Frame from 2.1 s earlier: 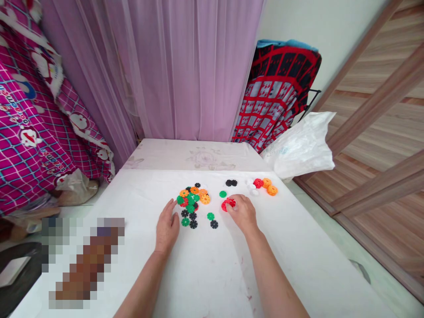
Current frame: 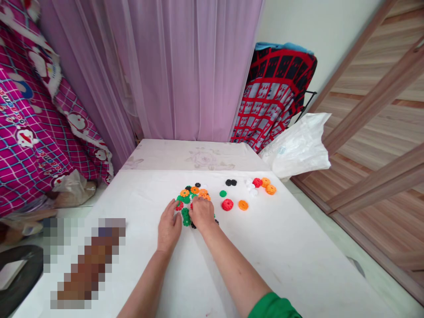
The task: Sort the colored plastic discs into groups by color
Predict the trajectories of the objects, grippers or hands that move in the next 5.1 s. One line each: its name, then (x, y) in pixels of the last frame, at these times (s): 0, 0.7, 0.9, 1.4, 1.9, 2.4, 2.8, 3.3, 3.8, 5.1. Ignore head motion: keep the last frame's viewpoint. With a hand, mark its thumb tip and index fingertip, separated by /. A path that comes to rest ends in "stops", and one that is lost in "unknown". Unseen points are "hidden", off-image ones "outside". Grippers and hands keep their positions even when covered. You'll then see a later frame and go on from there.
red plastic disc: (192, 206) (229, 201) (227, 203) hidden hidden hidden hidden hidden hidden hidden
red plastic disc: (180, 206) (180, 206) (180, 206) (180, 206) (180, 206) (179, 203) (174, 206) (174, 206) (173, 205) (227, 203)
left hand: (177, 213)/(178, 202) (177, 213)/(178, 202) (177, 213)/(178, 202) (176, 213)/(178, 202) (174, 213)/(176, 201) (178, 210)/(179, 200) (170, 213)/(174, 202) (159, 209)/(160, 200) (161, 209)/(163, 199) (171, 210)/(176, 204)
right hand: (193, 208)/(194, 202) (232, 197)/(231, 197) (229, 198)/(227, 198) (227, 210)/(221, 196) (227, 209)/(221, 200) (187, 205)/(185, 195) (197, 215)/(193, 214) (174, 211)/(175, 208) (172, 211)/(174, 204) (233, 200)/(231, 199)

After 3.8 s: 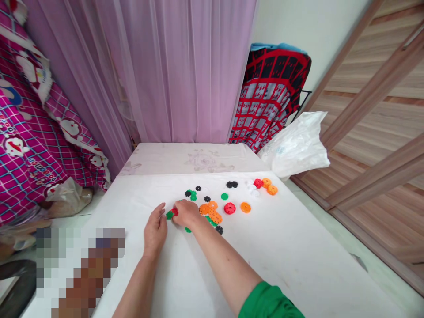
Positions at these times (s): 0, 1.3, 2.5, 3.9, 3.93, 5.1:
stack of red discs: (229, 208) (229, 208) (273, 216) (305, 190) stops
red plastic disc: (174, 211) (229, 206) hidden hidden hidden hidden
left hand: (162, 215)/(163, 205) (173, 216)/(177, 209) (172, 216)/(175, 209) stops
right hand: (174, 217)/(175, 210) (235, 202)/(233, 201) (269, 223)/(263, 215) (272, 210)/(266, 210) (272, 210)/(266, 210) (271, 200)/(267, 200)

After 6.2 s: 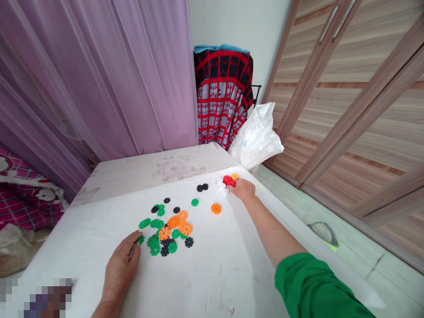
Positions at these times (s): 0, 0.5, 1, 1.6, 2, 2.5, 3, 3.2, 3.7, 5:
stack of orange discs: (216, 208) (216, 208) (216, 208) (216, 208) (216, 208) (215, 208) (203, 215) (203, 216) hidden (200, 220)
orange plastic disc: hidden hidden hidden hidden hidden hidden (189, 229) (189, 229) (191, 230) (201, 219)
left hand: (137, 244)/(141, 235) (137, 244)/(141, 235) (138, 243)/(142, 234) (144, 255)/(146, 240) (156, 260)/(156, 244) (160, 266)/(158, 245) (141, 241)/(138, 228) (137, 236)/(135, 225) stops
right hand: (229, 186)/(235, 185) (229, 186)/(235, 186) (233, 197)/(231, 197) (215, 236)/(211, 238) (213, 236)/(210, 237) (214, 213)/(219, 200) (205, 219)/(204, 206) (204, 220)/(201, 209) (190, 233)/(189, 231) (198, 222)/(197, 221)

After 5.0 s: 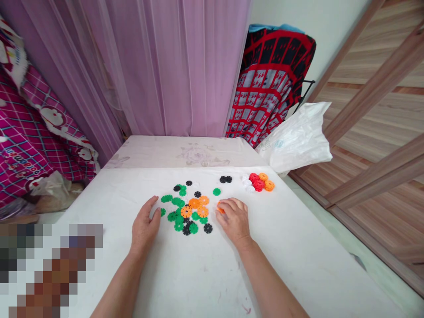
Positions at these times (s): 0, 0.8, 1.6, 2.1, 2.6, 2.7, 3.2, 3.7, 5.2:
orange plastic disc: (203, 212) (224, 200) (222, 204) hidden hidden hidden hidden hidden hidden
orange plastic disc: (205, 201) (205, 201) (205, 201) (205, 200) (236, 194) (234, 200) (223, 205) (223, 204) hidden
orange plastic disc: (194, 203) (194, 203) (194, 203) (194, 203) (194, 203) (194, 203) (194, 203) (194, 203) (231, 201)
right hand: (218, 210)/(217, 209) (224, 205)/(225, 201) (226, 207)/(225, 205) (206, 204)/(203, 201) (236, 200)/(234, 196) (236, 203)/(234, 200) (226, 209)/(223, 206) (224, 211)/(220, 199) (232, 205)/(229, 193)

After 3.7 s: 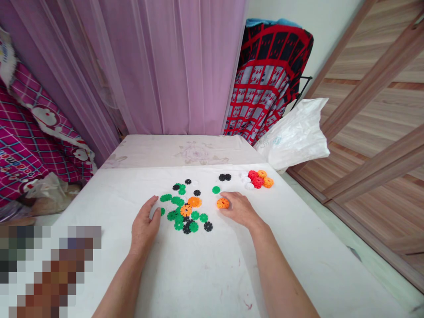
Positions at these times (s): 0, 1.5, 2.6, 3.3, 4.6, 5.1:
orange plastic disc: (193, 202) (230, 198) hidden hidden hidden hidden
orange plastic disc: (197, 202) (197, 202) (197, 203) (226, 200) hidden hidden
orange plastic disc: (186, 210) (186, 210) (186, 210) (186, 210) (186, 210) (228, 199)
right hand: (223, 209)/(219, 197) (232, 203)/(229, 191) (199, 208)/(196, 203) (230, 204)/(227, 195) (188, 215)/(188, 206) (229, 203)/(228, 189)

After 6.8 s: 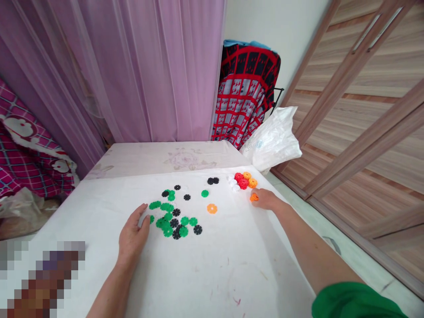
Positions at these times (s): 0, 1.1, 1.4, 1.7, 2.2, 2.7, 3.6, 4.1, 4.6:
orange plastic disc: (212, 208) (212, 208) (212, 208) (212, 208) (212, 209) (217, 207) (246, 199) (257, 188) (256, 189)
right hand: (254, 203)/(251, 198) (261, 200)/(258, 201) (261, 197)/(258, 198) (252, 200)/(248, 200) (212, 212)/(210, 205) (220, 212)/(218, 204) (247, 195)/(245, 194) (260, 184)/(258, 183) (264, 190)/(261, 190)

